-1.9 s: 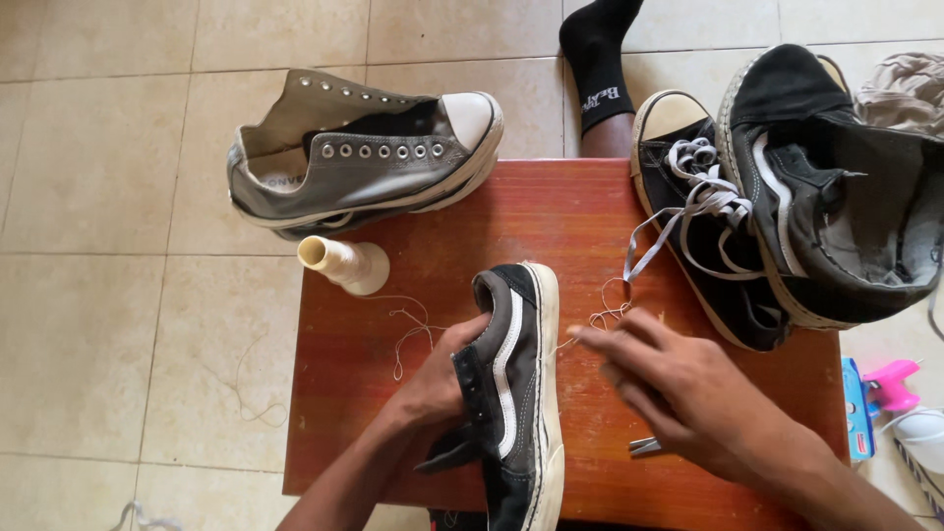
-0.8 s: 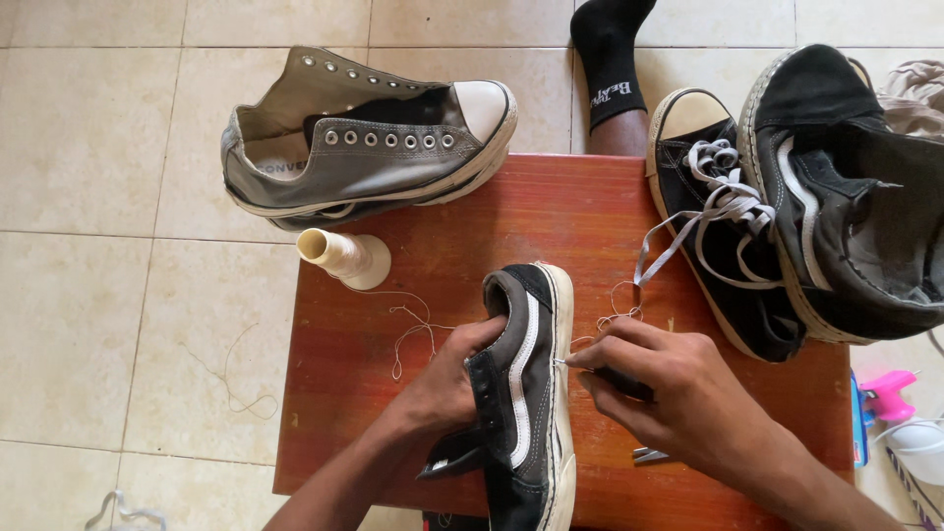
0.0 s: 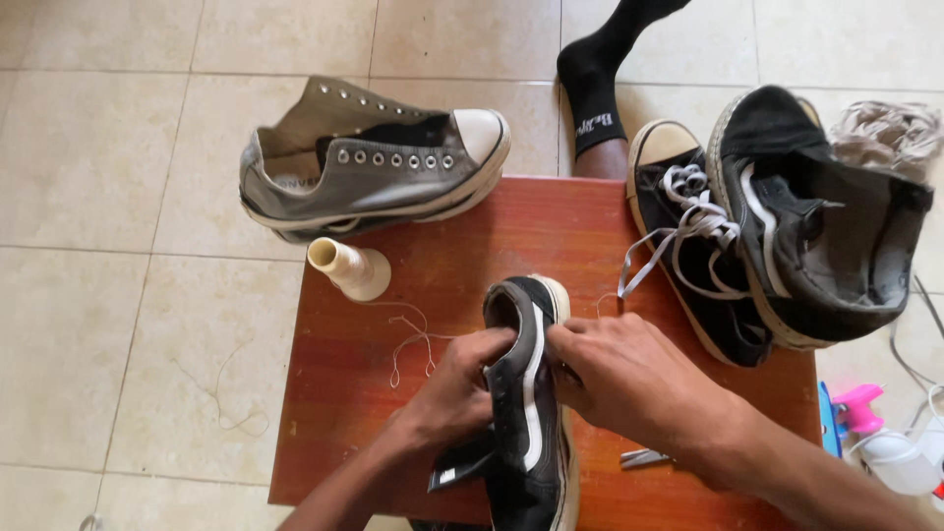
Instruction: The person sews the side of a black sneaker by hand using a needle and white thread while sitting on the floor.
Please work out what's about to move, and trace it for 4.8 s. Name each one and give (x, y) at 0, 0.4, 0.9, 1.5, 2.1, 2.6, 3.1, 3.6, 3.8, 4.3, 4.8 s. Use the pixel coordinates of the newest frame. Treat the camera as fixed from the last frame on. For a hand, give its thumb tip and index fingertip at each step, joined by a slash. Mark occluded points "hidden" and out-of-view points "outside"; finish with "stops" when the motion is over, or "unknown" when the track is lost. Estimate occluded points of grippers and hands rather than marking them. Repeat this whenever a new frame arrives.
black sneaker with white side stripe: (528, 406) (552, 407) (566, 406) (551, 398) (552, 395) (545, 401) (520, 401) (513, 403) (512, 402) (523, 403) (527, 403)
black-handled sewing awl: (566, 372) (628, 382) (630, 377) (627, 385) (620, 390) (641, 383) (663, 398) (623, 371) (633, 360) (695, 363) (675, 367)
white sewing thread: (605, 302) (610, 334) (673, 330) (655, 334) (654, 337) (633, 344) (640, 350) (593, 358) (585, 361) (609, 373) (598, 376)
left hand: (542, 386)/(529, 377) (539, 422)/(541, 417) (558, 384)/(560, 375) (552, 387)/(534, 391) (532, 384)/(552, 368) (549, 377)/(551, 366) (521, 363)/(510, 365) (514, 360)/(485, 352) (513, 361)/(483, 348) (517, 370)/(488, 356) (517, 367)/(489, 357)
right hand: (557, 376)/(576, 364) (605, 386)/(601, 380) (601, 383)/(607, 380) (592, 389)/(594, 383) (590, 388)/(597, 379) (589, 387)/(644, 380) (612, 440)/(648, 395) (574, 372)/(569, 346) (580, 364)/(577, 365) (658, 374)/(656, 393) (624, 382)/(598, 363)

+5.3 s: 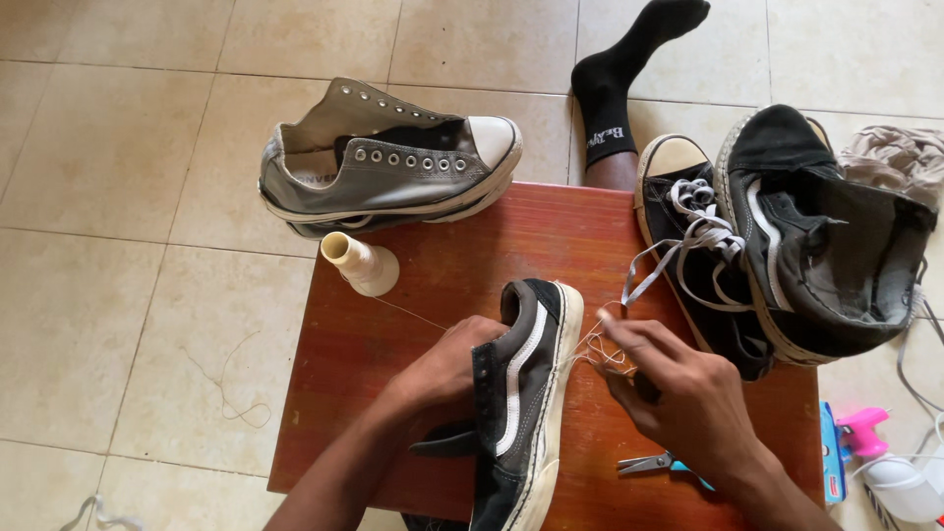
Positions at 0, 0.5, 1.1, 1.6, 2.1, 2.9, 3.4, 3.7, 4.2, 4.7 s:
black-handled sewing awl: (645, 385) (663, 384) (617, 395) (630, 384) (658, 362) (709, 322) (607, 347) (753, 349) (652, 343) (693, 371)
white sewing thread: (594, 354) (598, 344) (604, 347) (582, 377) (616, 360) (602, 326) (598, 326) (607, 346) (595, 318) (599, 369)
left hand: (516, 368)/(485, 355) (515, 374)/(489, 355) (520, 371)/(492, 363) (516, 371)/(486, 359) (515, 364)/(487, 355) (518, 365)/(487, 354) (520, 359)/(500, 370) (521, 360)/(501, 375) (518, 362)/(496, 369) (515, 371)/(488, 360)
right hand: (602, 373)/(600, 316) (605, 374)/(602, 296) (565, 404)/(563, 377) (594, 402)/(601, 402) (923, 326)/(861, 329) (676, 314)/(683, 276) (589, 348)/(598, 341) (694, 330)/(684, 324) (607, 334)/(596, 309) (638, 376)/(645, 385)

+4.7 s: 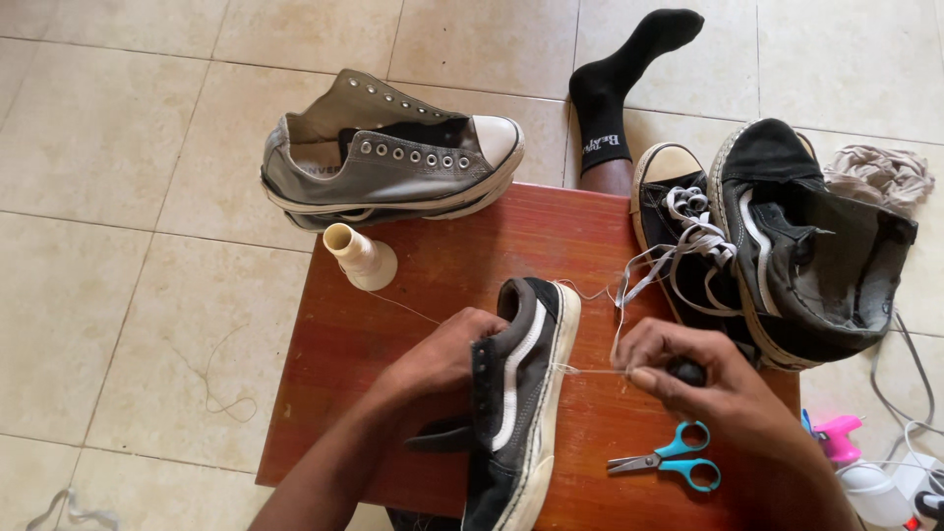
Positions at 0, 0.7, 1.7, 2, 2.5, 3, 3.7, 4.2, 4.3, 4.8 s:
black sneaker with white side stripe: (516, 404) (528, 407) (519, 403) (515, 402) (499, 400) (536, 406) stops
black-handled sewing awl: (686, 373) (667, 376) (688, 370) (683, 373) (666, 377) (659, 384) (650, 394) (642, 392) stops
white sewing thread: (594, 370) (601, 374) (591, 366) (590, 363) (580, 362) (606, 366) (613, 318) stops
left hand: (510, 371)/(483, 359) (495, 316)/(482, 306) (535, 343)/(540, 346) (519, 345)/(487, 355) (503, 344)/(474, 347) (529, 368)/(543, 339) (518, 368)/(513, 365) (502, 366)/(516, 360) (508, 365)/(510, 361) (516, 367)/(528, 356)
right hand: (634, 377)/(639, 387) (618, 370)/(620, 376) (639, 363)/(646, 371) (628, 365)/(637, 377) (612, 373)/(599, 374) (634, 366)/(607, 326) (622, 398)/(612, 382) (610, 394)/(598, 382) stops

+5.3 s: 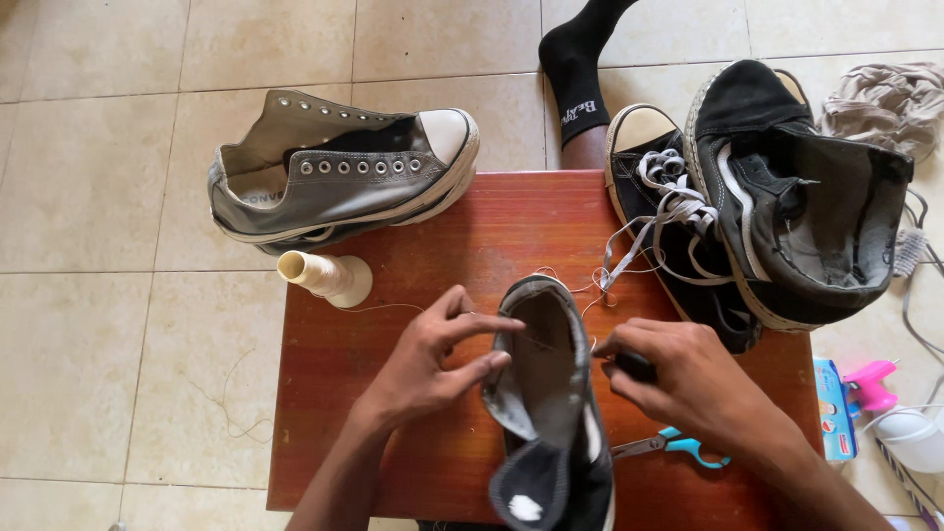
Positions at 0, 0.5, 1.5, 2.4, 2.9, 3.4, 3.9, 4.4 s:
black sneaker with white side stripe: (549, 406) (556, 408) (558, 405) (529, 417) (539, 409) (538, 410) (543, 409) (515, 410)
black-handled sewing awl: (633, 364) (629, 343) (619, 341) (615, 367) (616, 371) (613, 373) (618, 367) (659, 362)
white sewing thread: (593, 301) (593, 301) (583, 296) (573, 317) (584, 313) (581, 314) (585, 311) (586, 354)
left hand: (509, 363)/(522, 324) (539, 365)/(552, 347) (570, 376)/(556, 344) (518, 434)/(514, 426) (548, 372)/(541, 362) (537, 392)/(528, 368) (523, 375)/(528, 347) (510, 359)/(520, 348)
right hand: (614, 377)/(609, 367) (604, 358)/(603, 359) (586, 355)/(606, 358) (577, 370)/(584, 371) (577, 375)/(587, 375) (577, 377)/(586, 375) (584, 376)/(600, 369) (613, 376)/(658, 360)

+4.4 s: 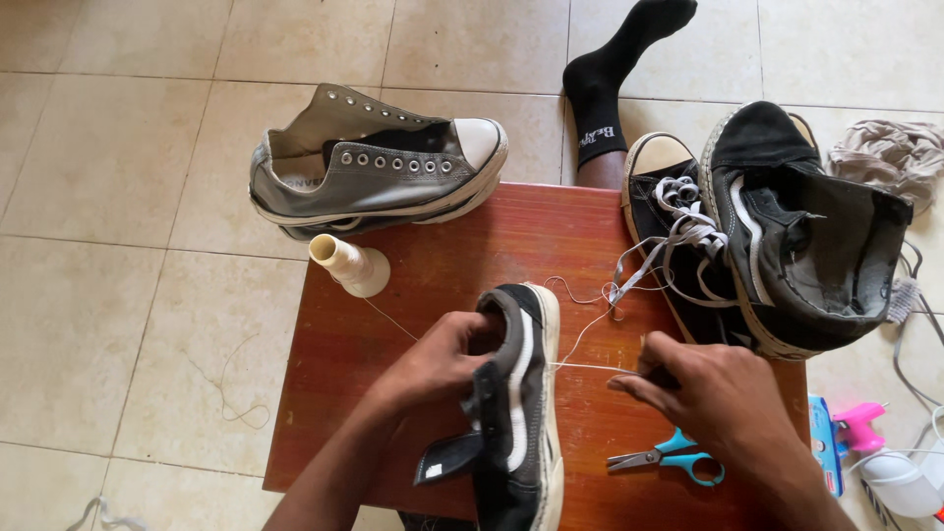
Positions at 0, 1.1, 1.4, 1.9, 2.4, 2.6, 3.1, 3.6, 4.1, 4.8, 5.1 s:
black sneaker with white side stripe: (519, 410) (497, 408) (496, 409) (504, 410) (512, 409) (514, 410) (513, 409) (506, 410) stops
black-handled sewing awl: (661, 378) (618, 381) (617, 375) (610, 375) (635, 362) (622, 371) (654, 364) (614, 384) (593, 382) (798, 344) (913, 323)
white sewing thread: (590, 364) (555, 359) (551, 354) (554, 367) (567, 360) (562, 360) (570, 362) (558, 345) (562, 354) (606, 367) (621, 352)
left hand: (519, 360)/(529, 351) (489, 368)/(470, 358) (489, 369)/(469, 356) (503, 378)/(470, 362) (512, 356)/(476, 355) (493, 362)/(467, 348) (500, 365)/(469, 353) (495, 362)/(467, 353) (501, 372)/(467, 359) (497, 360)/(473, 357) (500, 362)/(482, 362)
right hand: (615, 387)/(660, 376) (562, 375)/(568, 372) (563, 366)/(567, 362) (570, 375)/(580, 390) (609, 366)/(599, 378) (589, 366)/(553, 365) (621, 379)/(607, 374) (566, 368)/(570, 310) (556, 374)/(557, 368) (925, 386)/(917, 398) (907, 361)/(918, 375)

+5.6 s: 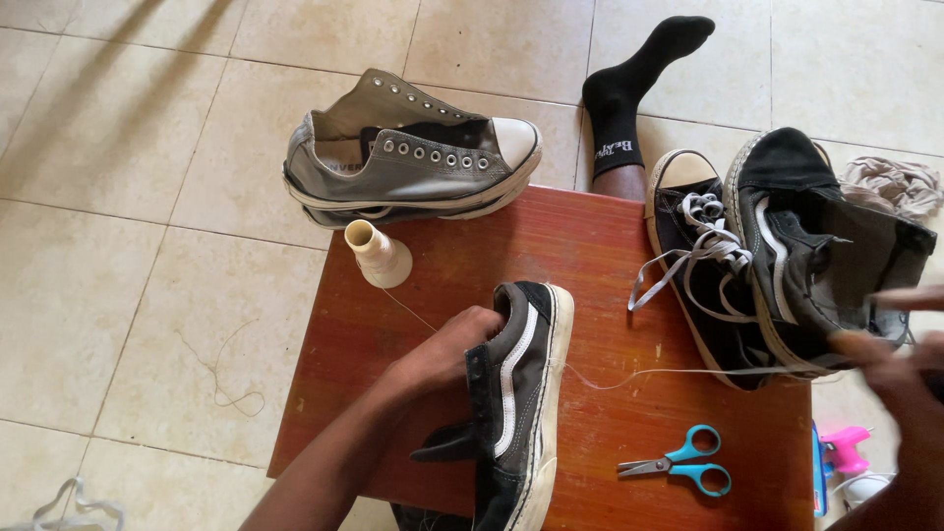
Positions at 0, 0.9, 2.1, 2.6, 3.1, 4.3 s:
black sneaker with white side stripe: (518, 407) (512, 406) (545, 411) (543, 404) (539, 407) (538, 399)
black-handled sewing awl: (832, 356) (663, 369) (681, 379) (693, 372) (706, 370) (644, 405)
white sewing thread: (615, 363) (586, 368) (617, 378) (634, 368) (626, 371) (656, 339)
left hand: (514, 362)/(491, 357) (504, 359)/(490, 359) (535, 374)/(547, 344) (557, 381)/(561, 365) (534, 363)/(512, 368) (535, 372)/(505, 369)

